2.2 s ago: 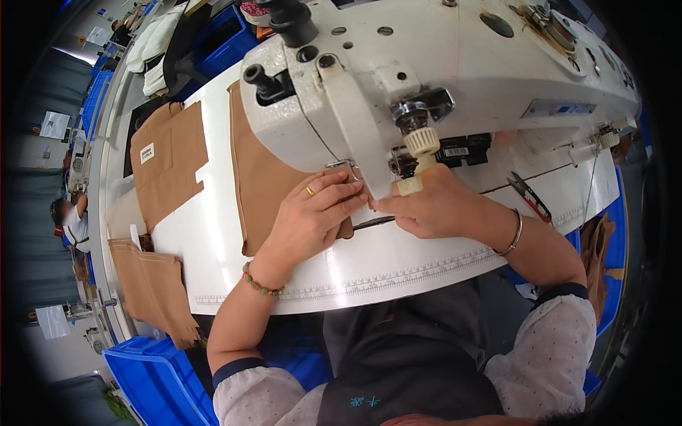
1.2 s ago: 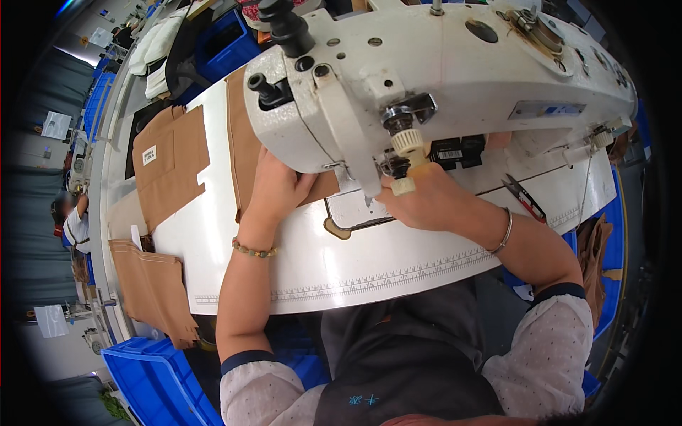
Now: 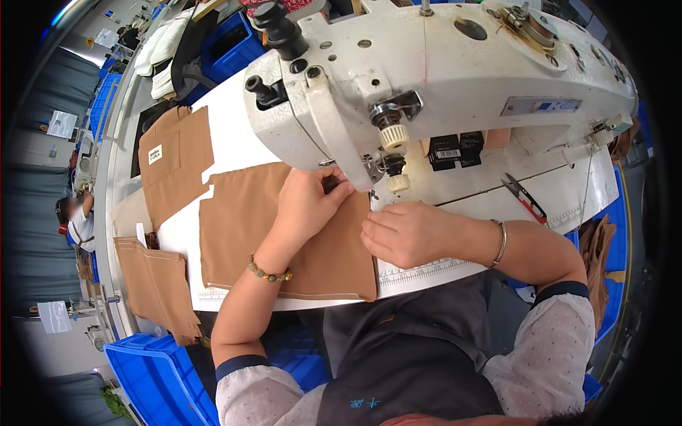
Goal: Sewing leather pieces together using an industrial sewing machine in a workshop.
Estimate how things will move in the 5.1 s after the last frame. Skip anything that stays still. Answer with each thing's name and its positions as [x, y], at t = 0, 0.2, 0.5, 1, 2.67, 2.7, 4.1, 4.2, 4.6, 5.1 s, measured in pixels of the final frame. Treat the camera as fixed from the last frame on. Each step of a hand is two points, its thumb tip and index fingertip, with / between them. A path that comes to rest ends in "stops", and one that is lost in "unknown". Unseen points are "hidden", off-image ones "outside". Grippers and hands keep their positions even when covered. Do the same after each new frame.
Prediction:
brown fabric bag piece with stitched hem: [286, 232] [285, 231] [284, 232] [287, 229] [292, 232] [292, 231] [271, 194] [269, 189] [256, 180] [258, 182]
left hand: [349, 181]/[338, 183] [351, 175]/[340, 177] [350, 175]/[339, 178] [349, 172]/[345, 162] [367, 284]/[366, 283] [367, 285]/[366, 283] [358, 210]/[351, 176] [356, 204]/[349, 174] [351, 189]/[340, 172] [353, 195]/[355, 189]
right hand: [385, 243]/[381, 234] [384, 243]/[380, 234] [383, 242]/[379, 233] [390, 232]/[387, 224] [395, 287]/[389, 278] [396, 287]/[390, 279] [387, 237]/[395, 231] [384, 228]/[392, 223] [381, 203]/[383, 199] [385, 199]/[384, 194]

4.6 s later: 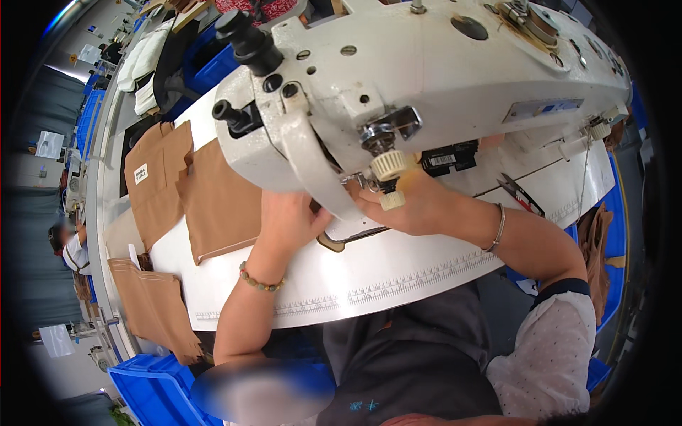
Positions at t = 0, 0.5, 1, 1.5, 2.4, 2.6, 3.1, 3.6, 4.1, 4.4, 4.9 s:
brown fabric bag piece with stitched hem: [243, 197] [246, 199] [244, 200] [244, 199] [246, 202] [247, 202] [247, 194] [246, 195] [238, 193] [235, 192] [239, 215]
left hand: [342, 199]/[330, 183] [344, 205]/[346, 200] [335, 208]/[341, 200] [343, 209]/[346, 200] [340, 231]/[354, 212] [337, 235]/[355, 214] [339, 215]/[351, 200] [335, 206]/[349, 194] [329, 197]/[340, 187] [322, 195]/[326, 190] [293, 216]/[276, 216]
right hand: [373, 211]/[375, 207] [378, 207]/[376, 202] [371, 207]/[371, 197] [373, 204]/[372, 199] [391, 216]/[389, 211] [392, 220]/[392, 216] [384, 206]/[386, 203] [384, 200]/[390, 190] [388, 198]/[391, 196] [386, 198]/[390, 194] [373, 220]/[361, 209]

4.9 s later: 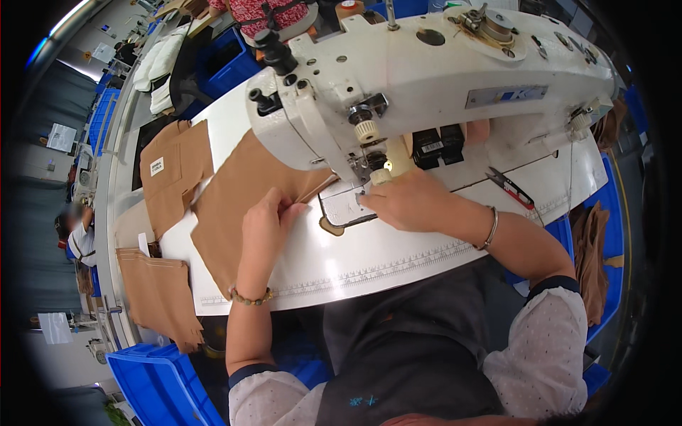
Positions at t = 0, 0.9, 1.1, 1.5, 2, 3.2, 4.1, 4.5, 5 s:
brown fabric bag piece with stitched hem: [250, 202] [314, 276] [323, 286] [323, 298] [293, 310] [292, 222] [275, 215] [289, 200] [277, 209]
left hand: [300, 206]/[284, 206] [313, 242]/[284, 220] [310, 241]/[299, 235] [299, 251]/[298, 254] [282, 265]/[283, 268] [338, 177]/[332, 172] [355, 219]/[347, 191] [340, 232]/[347, 216] [344, 218]/[351, 196]
right hand: [373, 211]/[363, 201] [375, 303]/[358, 286] [360, 286]/[366, 258] [357, 251]/[354, 249] [337, 316]/[324, 305] [377, 239]/[375, 225] [370, 220]/[370, 213] [373, 226]/[369, 215] [377, 242]/[372, 225]

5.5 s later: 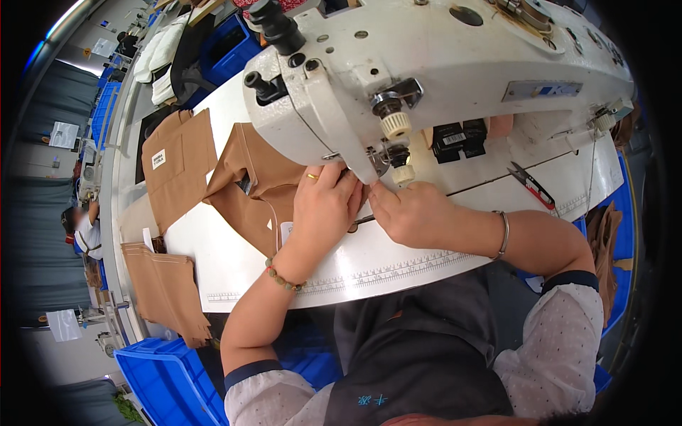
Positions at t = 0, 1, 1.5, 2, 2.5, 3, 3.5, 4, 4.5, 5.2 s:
brown fabric bag piece with stitched hem: [272, 186] [262, 182] [204, 164] [270, 227] [285, 245] [310, 278] [311, 282] [184, 343] [299, 227] [298, 222]
left hand: [357, 182]/[357, 165] [314, 147]/[310, 134] [176, 187]/[164, 191] [291, 235]/[276, 223] [257, 245]/[254, 247] [249, 261]/[242, 255] [262, 260]/[263, 257] [120, 291]/[129, 292] [352, 173]/[345, 165] [357, 164]/[342, 150]
right hand: [387, 210]/[389, 200] [387, 204]/[393, 200] [385, 201]/[388, 193] [387, 196]/[376, 181] [323, 250]/[319, 234] [318, 271]/[329, 264] [331, 281]/[328, 269] [242, 355]/[224, 346] [387, 240]/[388, 235] [387, 236]/[391, 231]

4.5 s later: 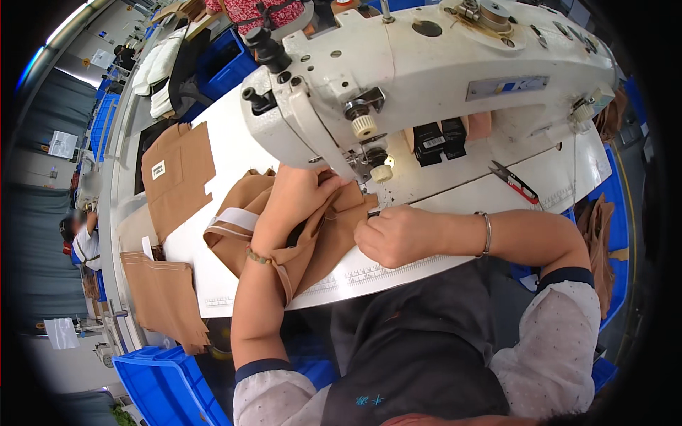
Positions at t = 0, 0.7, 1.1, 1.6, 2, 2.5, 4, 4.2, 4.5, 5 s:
brown fabric bag piece with stitched hem: [293, 232] [292, 228] [291, 222] [283, 218] [279, 220] [269, 206] [302, 260] [356, 259] [453, 333] [512, 274]
left hand: [341, 181]/[335, 174] [346, 172]/[332, 160] [342, 168]/[334, 153] [344, 202]/[339, 180] [349, 219]/[353, 193] [348, 187]/[344, 172] [235, 278]/[222, 263] [289, 280]/[292, 265] [340, 300]/[328, 297] [432, 307]/[423, 298]
right hand: [377, 242]/[377, 237] [376, 239]/[380, 234] [378, 228]/[383, 225] [377, 230]/[381, 225] [381, 237]/[375, 223] [375, 212]/[373, 200] [363, 268]/[361, 268] [397, 265]/[404, 266] [455, 366]/[539, 347] [592, 212]/[593, 199]

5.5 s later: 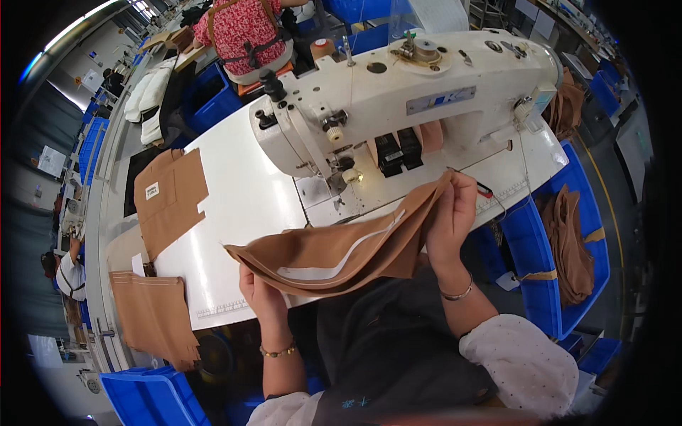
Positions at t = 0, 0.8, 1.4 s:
brown fabric bag piece with stitched hem: [346, 253] [340, 233] [355, 242]
left hand: [258, 264]/[260, 255] [229, 253]/[242, 254] [254, 248]/[236, 240]
right hand: [448, 184]/[443, 179] [447, 168]/[447, 173] [351, 291]/[338, 272]

